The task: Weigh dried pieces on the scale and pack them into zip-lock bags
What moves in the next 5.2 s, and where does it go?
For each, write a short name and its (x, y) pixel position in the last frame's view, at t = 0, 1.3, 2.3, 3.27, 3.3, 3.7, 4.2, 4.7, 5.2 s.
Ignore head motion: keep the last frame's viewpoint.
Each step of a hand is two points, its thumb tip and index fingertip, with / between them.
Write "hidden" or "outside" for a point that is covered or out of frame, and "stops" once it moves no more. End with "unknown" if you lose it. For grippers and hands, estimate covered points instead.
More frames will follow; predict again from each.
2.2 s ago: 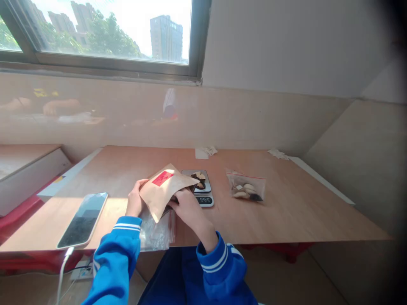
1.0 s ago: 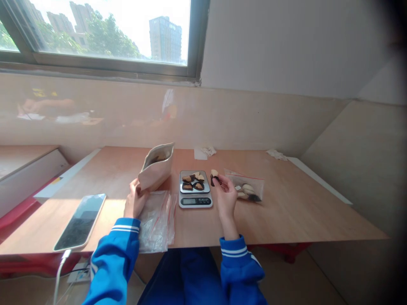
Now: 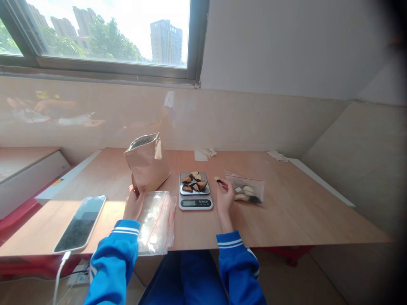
left hand: (144, 187)/(140, 185) (137, 188)/(129, 183) (138, 188)/(131, 184) (137, 189)/(130, 184) (137, 189)/(130, 184) (135, 189)/(131, 183) (138, 189)/(130, 184) (138, 189)/(130, 184) (133, 190)/(127, 185)
right hand: (219, 183)/(220, 181) (220, 188)/(219, 184) (204, 187)/(205, 189) (209, 179)/(206, 182) (211, 179)/(208, 182) (220, 182)/(221, 186) (216, 184)/(219, 180) (195, 186)/(196, 185) (210, 188)/(205, 185)

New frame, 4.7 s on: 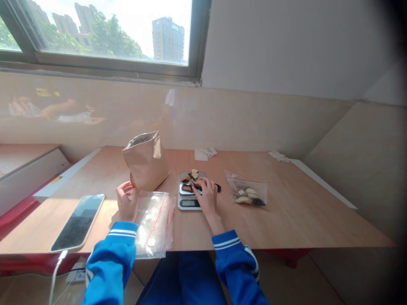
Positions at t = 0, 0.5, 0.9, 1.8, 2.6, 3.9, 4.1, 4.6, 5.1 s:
clear zip-lock bag with red seal: hidden hidden (154, 220) (153, 218) (165, 203) (167, 186) (168, 189) stops
left hand: (137, 188)/(129, 183) (132, 189)/(126, 184) (147, 202)/(147, 203) (163, 214)/(167, 203) (140, 194)/(151, 193) (159, 191)/(151, 183) (157, 193)/(151, 184) (157, 196)/(152, 185) unknown
right hand: (194, 186)/(196, 184) (209, 188)/(205, 185) (215, 189)/(210, 187) (214, 191)/(209, 189) (182, 202)/(184, 198) (196, 190)/(194, 184) (207, 185)/(207, 179) (204, 175)/(205, 171) unknown

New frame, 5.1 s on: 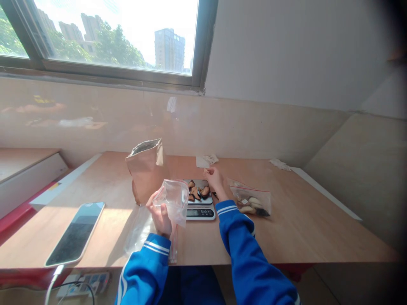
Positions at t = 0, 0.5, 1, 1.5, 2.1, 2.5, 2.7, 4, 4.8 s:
dark curved dried slice: hidden hidden hidden (190, 197) (190, 197) (190, 197) (190, 197) (192, 198) (215, 184)

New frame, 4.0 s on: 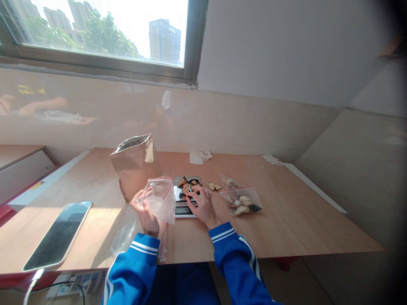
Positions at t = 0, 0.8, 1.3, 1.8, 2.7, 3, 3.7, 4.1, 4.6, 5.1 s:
brown paper pouch with red label: (134, 165) (134, 165) (134, 165) (142, 176) (156, 194) (156, 193) (151, 180) (135, 168) stops
clear zip-lock bag with red seal: (160, 199) (161, 202) (148, 224) (142, 237) (142, 237) (142, 237) (142, 237) (142, 237) (142, 237) (145, 231)
dark curved dried slice: (182, 196) (206, 181) (211, 187) (211, 188) stops
tan dried slice: hidden hidden hidden hidden hidden hidden (184, 176) (182, 191) stops
left hand: (144, 200)/(142, 194) (150, 205)/(143, 195) (152, 212)/(146, 199) unknown
right hand: (189, 198)/(186, 195) (211, 187)/(210, 184) (216, 188)/(214, 187) (207, 190)/(201, 183) (146, 195)/(145, 192) (152, 197)/(148, 192) (189, 175)/(184, 171) (185, 195)/(175, 197) (171, 211)/(165, 208) (157, 225)/(162, 206)

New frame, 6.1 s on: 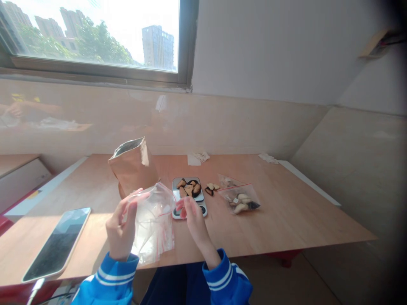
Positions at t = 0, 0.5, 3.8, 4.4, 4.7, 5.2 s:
clear zip-lock bag with red seal: (153, 212) (159, 187) (157, 195) stops
handful of dried slices: (193, 187) (193, 187) (193, 187) (184, 188) (178, 179) (165, 184)
left hand: (135, 204)/(142, 195) (145, 187)/(152, 179) (145, 193)/(150, 186) stops
right hand: (185, 200)/(178, 208) (165, 235)/(156, 231) (174, 179)/(168, 179) (184, 189)/(183, 185) (181, 182)/(180, 176) (164, 188)/(162, 177)

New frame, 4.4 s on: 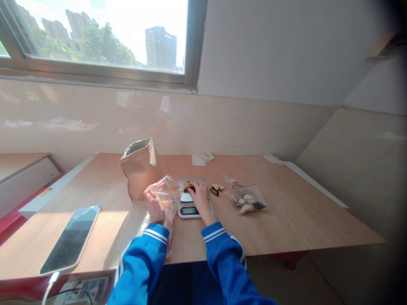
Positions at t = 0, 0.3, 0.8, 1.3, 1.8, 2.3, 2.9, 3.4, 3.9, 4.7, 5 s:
clear zip-lock bag with red seal: (166, 194) (166, 194) (166, 196) (165, 195) (170, 188) (187, 207) (198, 213) (195, 218) stops
handful of dried slices: (190, 187) (185, 178) (174, 183) (166, 196) (170, 186) (187, 209) (200, 211) (197, 219) stops
right hand: (190, 188)/(189, 184) (187, 181)/(186, 176) (172, 187)/(170, 176) (179, 182)/(173, 184) (174, 197)/(183, 186) (206, 202)/(195, 199) (221, 204)/(215, 198) (221, 205)/(212, 202) (221, 206)/(212, 205) (220, 208)/(213, 206) (221, 209)/(215, 208)

